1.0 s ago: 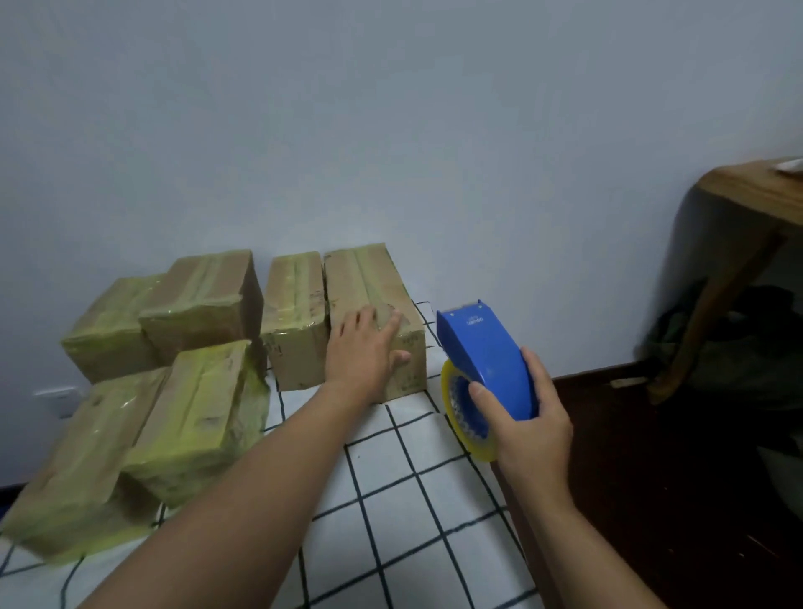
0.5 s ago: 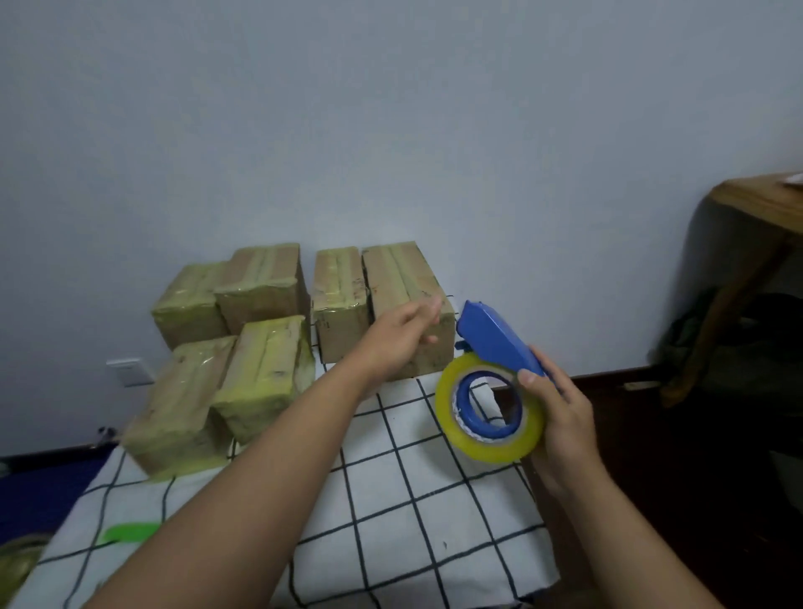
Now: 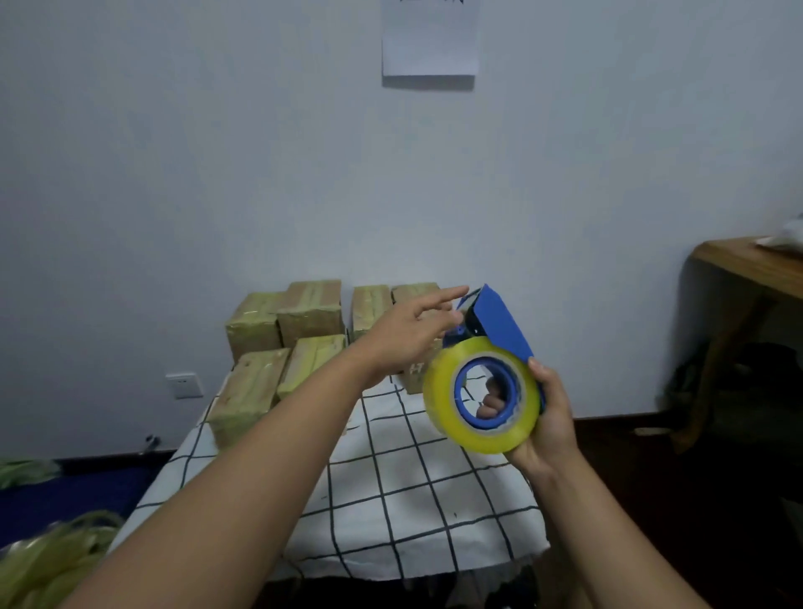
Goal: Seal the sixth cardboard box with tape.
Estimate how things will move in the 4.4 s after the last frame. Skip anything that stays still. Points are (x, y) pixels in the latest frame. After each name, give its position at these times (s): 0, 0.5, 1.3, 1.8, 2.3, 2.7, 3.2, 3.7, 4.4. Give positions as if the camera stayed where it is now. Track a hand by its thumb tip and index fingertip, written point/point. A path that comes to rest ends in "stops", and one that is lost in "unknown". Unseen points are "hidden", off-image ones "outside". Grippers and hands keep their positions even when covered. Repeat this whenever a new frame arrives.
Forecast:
blue tape dispenser with yellowish tape roll: (484, 374) (464, 363) (445, 390) (436, 407) (435, 415) (444, 435) (440, 440) (442, 415) (442, 409)
left hand: (458, 310)/(471, 286) (444, 299)/(425, 296) (388, 361)/(390, 356) (383, 399)/(395, 394) (372, 402)/(380, 398) (337, 386)/(336, 389) (357, 340)/(349, 345) (422, 375)/(427, 359) (433, 467)/(440, 422)
right hand: (521, 361)/(494, 367) (499, 354)/(478, 342) (453, 405)/(462, 347) (442, 440)/(446, 361) (439, 444)/(439, 373) (443, 454)/(441, 396) (442, 433)/(450, 389) (423, 405)/(449, 393) (445, 404)/(452, 399)

